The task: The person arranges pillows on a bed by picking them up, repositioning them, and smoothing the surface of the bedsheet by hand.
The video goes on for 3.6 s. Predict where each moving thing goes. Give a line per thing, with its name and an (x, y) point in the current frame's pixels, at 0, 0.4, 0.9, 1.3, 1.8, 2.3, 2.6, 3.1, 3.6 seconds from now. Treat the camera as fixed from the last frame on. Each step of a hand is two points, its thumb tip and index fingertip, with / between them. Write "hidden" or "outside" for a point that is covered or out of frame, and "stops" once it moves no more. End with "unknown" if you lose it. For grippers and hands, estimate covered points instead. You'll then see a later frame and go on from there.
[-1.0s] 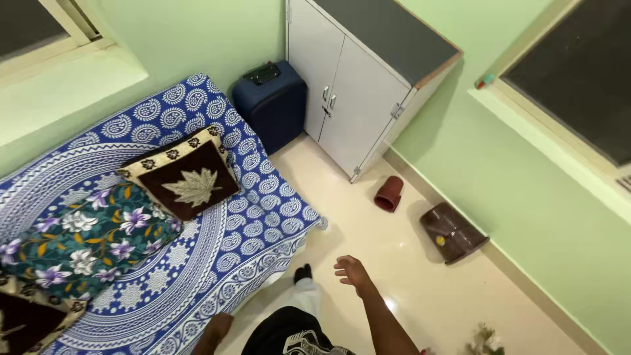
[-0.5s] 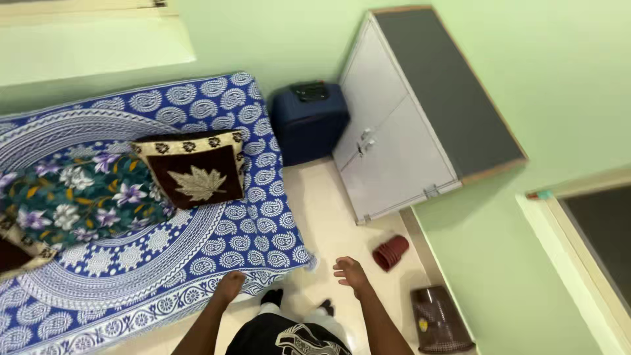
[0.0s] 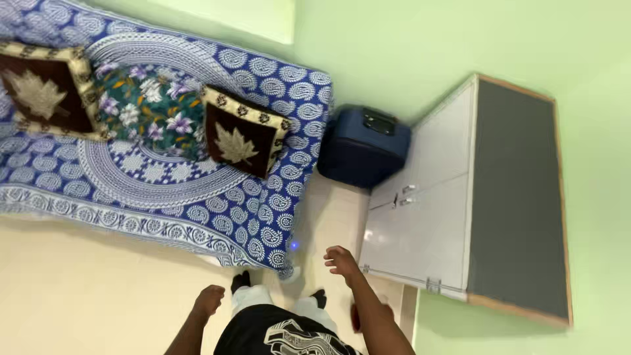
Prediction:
blue and white patterned bedsheet: (153, 163) (153, 163) (153, 163) (152, 160) (166, 155) (173, 155) (174, 157) (174, 161) (167, 157)
left hand: (229, 288)/(228, 296) (277, 303)/(279, 308) (283, 267)/(284, 266) (293, 234)/(292, 237) (300, 231)/(302, 239) (305, 234)/(305, 239) (309, 235)/(311, 237) (312, 239)/(313, 244) (313, 224)/(301, 233)
right hand: (330, 250)/(327, 251) (327, 206)/(326, 206) (291, 188)/(293, 190) (288, 167)/(289, 164) (302, 159)/(290, 152) (304, 141)/(295, 132) (298, 139)/(288, 132) (305, 139)/(290, 132) (299, 147)/(289, 140)

